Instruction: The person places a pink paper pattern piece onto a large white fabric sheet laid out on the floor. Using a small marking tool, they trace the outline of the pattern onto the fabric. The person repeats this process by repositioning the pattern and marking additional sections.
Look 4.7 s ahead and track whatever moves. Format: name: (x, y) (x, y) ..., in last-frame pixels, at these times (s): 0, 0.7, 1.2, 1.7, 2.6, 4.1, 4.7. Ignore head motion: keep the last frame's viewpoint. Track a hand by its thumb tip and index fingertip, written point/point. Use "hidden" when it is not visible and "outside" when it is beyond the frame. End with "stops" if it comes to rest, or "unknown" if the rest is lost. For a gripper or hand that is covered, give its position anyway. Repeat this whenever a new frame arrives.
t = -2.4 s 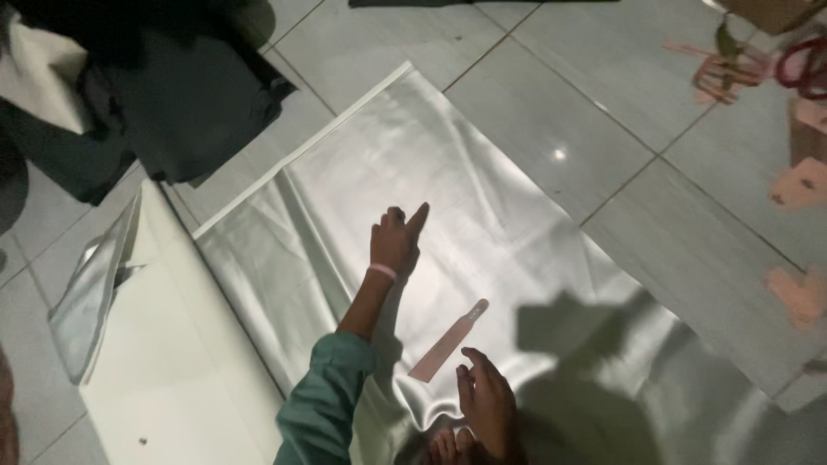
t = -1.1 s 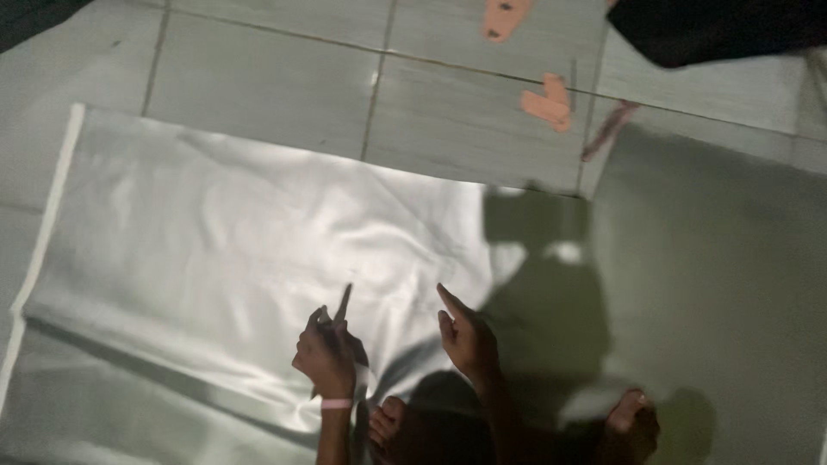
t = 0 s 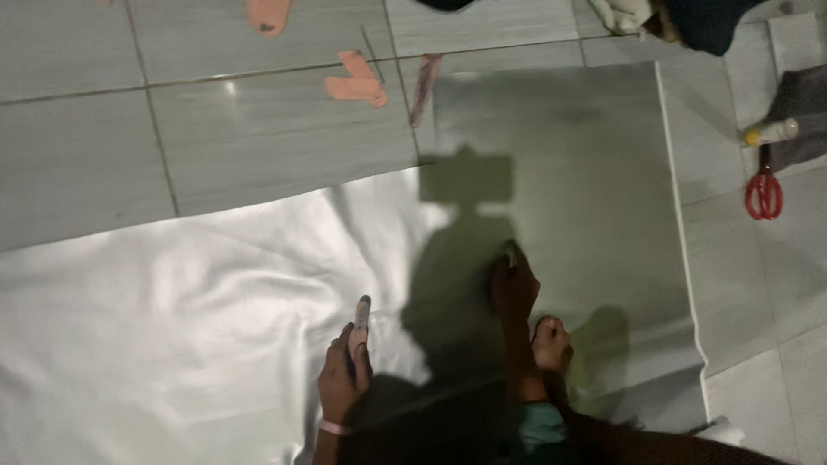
pink paper strap pattern piece: (359, 338) (355, 338) (343, 340) (103, 462) outside outside outside
left hand: (360, 345)/(347, 325) (359, 348)/(344, 332) (343, 354)/(331, 338) outside outside outside outside
right hand: (508, 258)/(521, 240) (582, 237)/(597, 225) (552, 234)/(569, 221) outside outside/(247, 461) outside outside

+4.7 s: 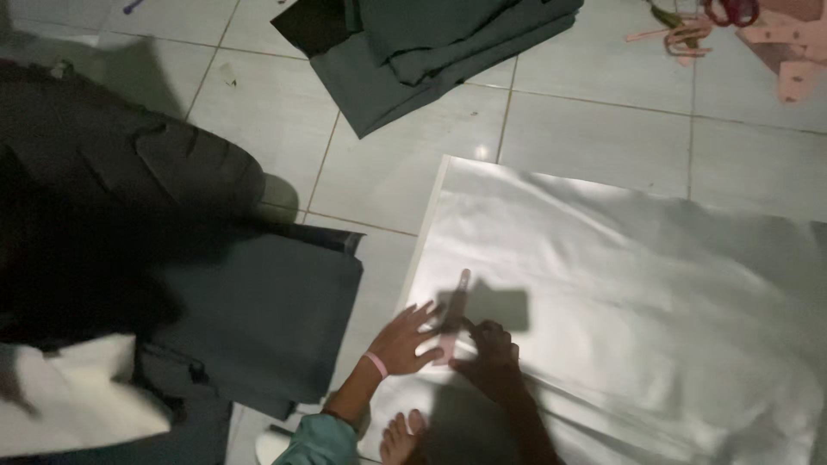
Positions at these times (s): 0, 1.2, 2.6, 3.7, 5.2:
pink paper strap pattern piece: (454, 319) (463, 316) (471, 303) (477, 300) (477, 310)
small thin marking tool: hidden hidden (498, 294) (457, 257) (468, 361)
left hand: (437, 346)/(445, 321) (439, 352)/(439, 296) (462, 333)/(460, 305) (481, 318)/(474, 304) (466, 320)/(473, 293)
right hand: (455, 360)/(468, 316) (451, 362)/(457, 323) (486, 293)/(481, 285) (474, 258)/(457, 255) (493, 382)/(469, 366)

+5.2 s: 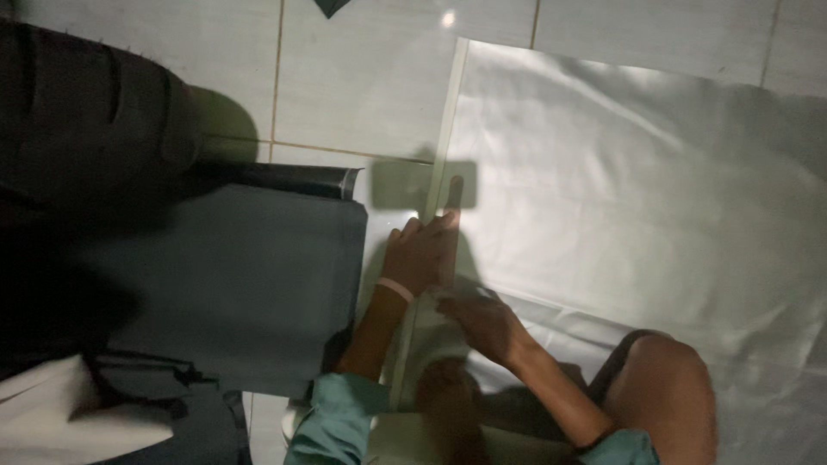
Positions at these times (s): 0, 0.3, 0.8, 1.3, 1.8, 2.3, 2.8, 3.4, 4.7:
pink paper strap pattern piece: (450, 232) (456, 232) (451, 231) (447, 235) (446, 235) (448, 232) (444, 231) (428, 228) (416, 256)
small thin marking tool: (442, 300) (473, 279) (460, 203) (459, 193) (465, 194) (537, 281) (535, 279) stops
left hand: (443, 255)/(453, 222) (444, 259)/(449, 233) (439, 254)/(447, 221) (437, 263)/(441, 229) (438, 256)/(441, 221) (444, 250)/(448, 228) (441, 256)/(449, 237) (442, 252)/(427, 229) (424, 255)/(426, 246)
right hand: (469, 322)/(444, 307) (488, 295)/(473, 280) (478, 209)/(467, 203) (478, 196)/(465, 191) (491, 200)/(478, 197) (528, 275)/(535, 261) (526, 274)/(532, 259) stops

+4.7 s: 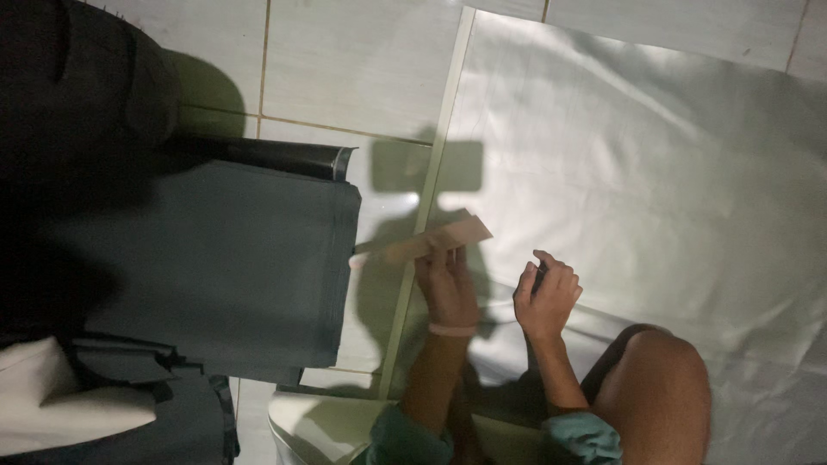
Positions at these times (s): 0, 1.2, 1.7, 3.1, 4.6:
pink paper strap pattern piece: (424, 243) (489, 230) (482, 217) (480, 207) (492, 198)
small thin marking tool: (539, 273) (525, 273) (519, 262) (537, 235) (512, 149)
left hand: (433, 243)/(435, 234) (463, 261)/(454, 214) (463, 266)/(464, 218) (497, 247)/(486, 217) (496, 219)/(490, 198)
right hand: (530, 267)/(538, 252) (474, 301)/(493, 254) (474, 289)/(485, 244) (502, 234)/(509, 218) (536, 154)/(520, 147)

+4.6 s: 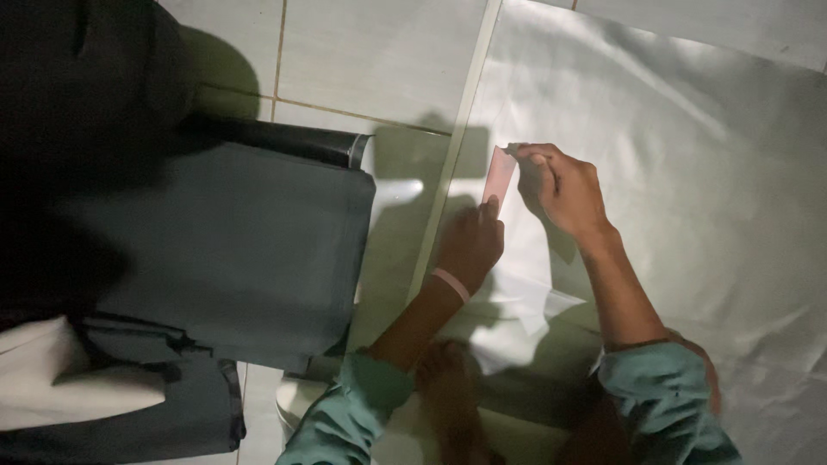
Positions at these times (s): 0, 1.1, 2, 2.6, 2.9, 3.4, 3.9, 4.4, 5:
pink paper strap pattern piece: (494, 200) (493, 212) (490, 210) (522, 267) (520, 255) (516, 239) (513, 235) (511, 234) (510, 222)
small thin marking tool: (516, 151) (491, 286) (492, 254) (573, 280) (549, 289) (551, 280) (552, 278) (551, 278) (585, 235)
left hand: (497, 222)/(492, 200) (475, 251)/(480, 225) (471, 269)/(494, 228) (489, 244)/(499, 249) (514, 250)/(521, 249) (492, 289)/(500, 224) (495, 290)/(503, 232) (495, 290)/(503, 233) (499, 267)/(513, 233)
right hand: (541, 157)/(525, 149) (517, 306)/(503, 292) (510, 262)/(501, 256) (593, 286)/(581, 283) (523, 302)/(539, 268) (494, 300)/(523, 257) (491, 296)/(519, 254) (490, 295)/(516, 253) (564, 244)/(557, 232)

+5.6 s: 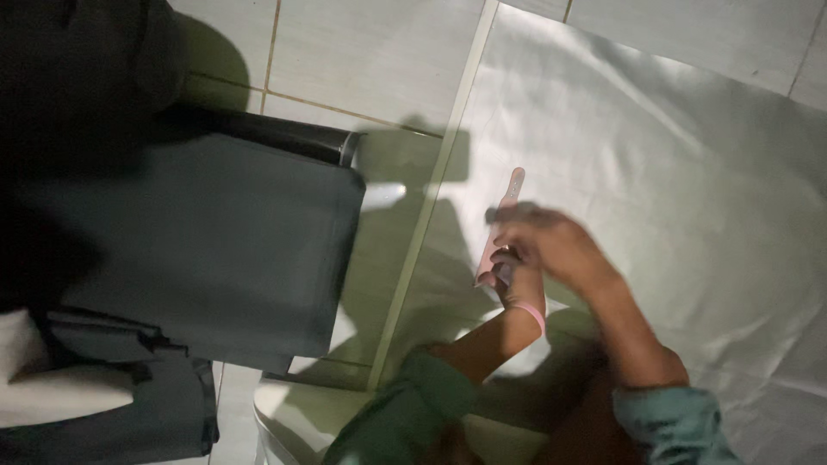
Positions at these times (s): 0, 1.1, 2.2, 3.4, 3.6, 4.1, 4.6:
pink paper strap pattern piece: (499, 226) (515, 234) (516, 237) (492, 233) (492, 252) (533, 245) (535, 231)
small thin marking tool: (501, 230) (508, 310) (536, 211) (576, 224) (606, 258) (579, 281) (575, 276)
left hand: (482, 275)/(504, 239) (504, 245)/(511, 228) (509, 255)/(518, 248) (494, 269)/(497, 254) (502, 272)/(506, 267) (515, 266)/(521, 233) (515, 291)/(520, 227)
right hand: (509, 244)/(499, 239) (530, 323)/(516, 318) (566, 219)/(551, 212) (611, 234)/(595, 228) (642, 278)/(623, 270) (528, 313)/(546, 266) (514, 301)/(538, 256)

